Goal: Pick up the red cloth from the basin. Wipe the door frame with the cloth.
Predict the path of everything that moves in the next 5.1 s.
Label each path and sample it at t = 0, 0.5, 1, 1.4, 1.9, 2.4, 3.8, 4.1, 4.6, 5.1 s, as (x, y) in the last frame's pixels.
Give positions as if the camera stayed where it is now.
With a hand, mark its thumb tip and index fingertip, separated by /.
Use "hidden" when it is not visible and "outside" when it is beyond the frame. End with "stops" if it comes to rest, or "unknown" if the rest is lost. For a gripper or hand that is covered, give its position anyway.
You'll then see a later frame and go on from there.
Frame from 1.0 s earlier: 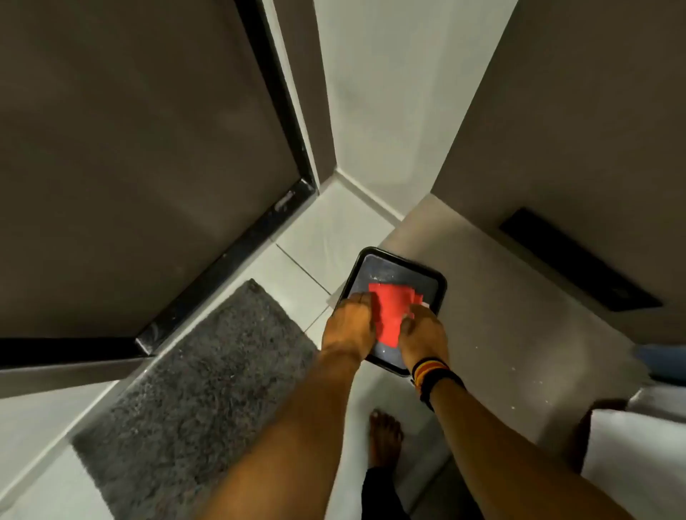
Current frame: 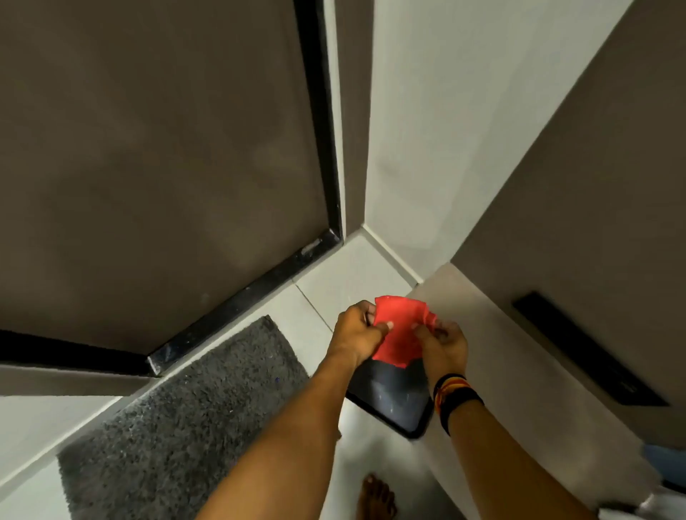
red cloth: (401, 330) outside hidden hidden hidden hidden hidden hidden hidden hidden
left hand: (389, 325)/(379, 322) outside unknown
right hand: (413, 331)/(426, 330) outside unknown

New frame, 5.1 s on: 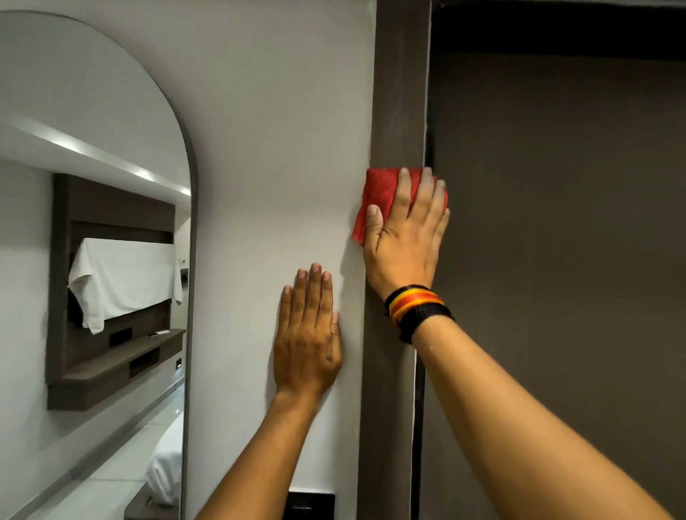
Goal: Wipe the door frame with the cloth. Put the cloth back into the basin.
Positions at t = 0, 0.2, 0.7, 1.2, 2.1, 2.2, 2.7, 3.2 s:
red cloth: (400, 205) (402, 127) (405, 115) (404, 183) (407, 504) (424, 518) outside outside
left hand: (329, 313)/(317, 276) (329, 313)/(318, 277) (330, 312)/(318, 276) (329, 314)/(319, 276) (383, 491)/(389, 471) (392, 500)/(406, 481) outside outside
right hand: (378, 207)/(410, 174) (380, 129)/(411, 93) (379, 117)/(409, 81) (378, 189)/(406, 154) outside/(446, 449) outside/(457, 456) outside outside

